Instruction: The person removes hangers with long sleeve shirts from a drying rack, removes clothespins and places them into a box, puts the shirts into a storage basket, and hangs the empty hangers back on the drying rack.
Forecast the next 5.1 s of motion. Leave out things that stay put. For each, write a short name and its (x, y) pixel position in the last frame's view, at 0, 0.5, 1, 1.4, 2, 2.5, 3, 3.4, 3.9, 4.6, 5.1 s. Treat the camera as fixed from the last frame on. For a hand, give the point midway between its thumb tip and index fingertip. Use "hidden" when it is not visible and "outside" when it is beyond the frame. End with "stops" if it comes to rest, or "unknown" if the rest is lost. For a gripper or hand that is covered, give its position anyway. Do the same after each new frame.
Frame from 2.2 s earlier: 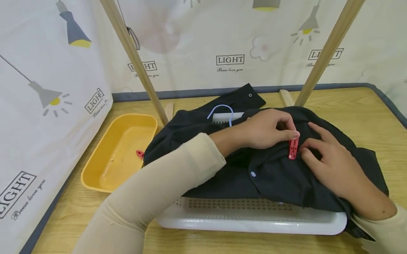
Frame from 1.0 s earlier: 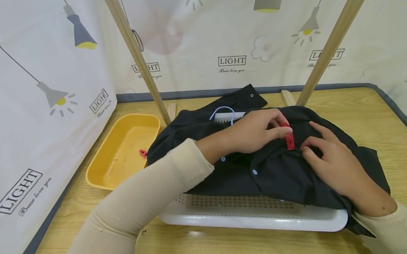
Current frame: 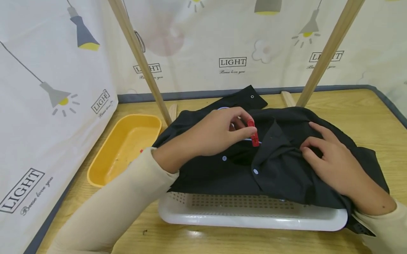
red clothespin: (254, 134) (236, 139) (214, 138) (195, 137) (162, 136) (147, 143) (141, 151) (138, 151) (138, 156) (140, 164) (140, 165)
left hand: (252, 130) (236, 134) (214, 133) (194, 133) (162, 130) (148, 138) (143, 146) (138, 147) (139, 153) (142, 162) (142, 162)

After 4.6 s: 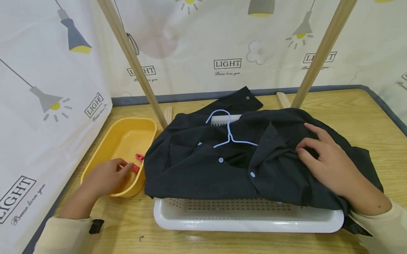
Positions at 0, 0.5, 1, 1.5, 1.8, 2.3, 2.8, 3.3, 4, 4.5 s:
left hand: (137, 166) (138, 166) (133, 147) (184, 151) (198, 148) (201, 148) (203, 153) (202, 153) stops

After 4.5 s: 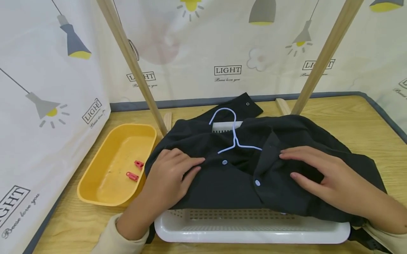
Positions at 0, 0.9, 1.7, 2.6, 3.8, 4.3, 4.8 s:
left hand: (204, 163) (204, 165) (203, 160) (195, 164) (196, 154) (192, 159) (185, 168)
right hand: (283, 164) (286, 158) (284, 159) (285, 159) (286, 157) stops

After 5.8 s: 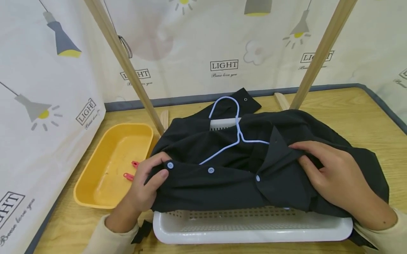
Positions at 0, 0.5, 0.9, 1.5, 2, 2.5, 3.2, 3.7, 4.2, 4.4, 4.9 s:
black long sleeve shirt: (263, 169) (264, 165) (264, 165) (263, 163) stops
light blue wire hanger: (241, 140) (244, 135) (245, 134) (245, 133) stops
left hand: (172, 168) (159, 160) (164, 163) (161, 159) (161, 159) (163, 160) (162, 161) (162, 161) (160, 158) stops

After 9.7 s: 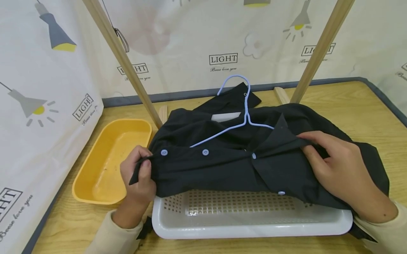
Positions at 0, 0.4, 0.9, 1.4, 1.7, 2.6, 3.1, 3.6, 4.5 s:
light blue wire hanger: (247, 123) (247, 123) (249, 120) (249, 120) (249, 119) (251, 117) (254, 113) stops

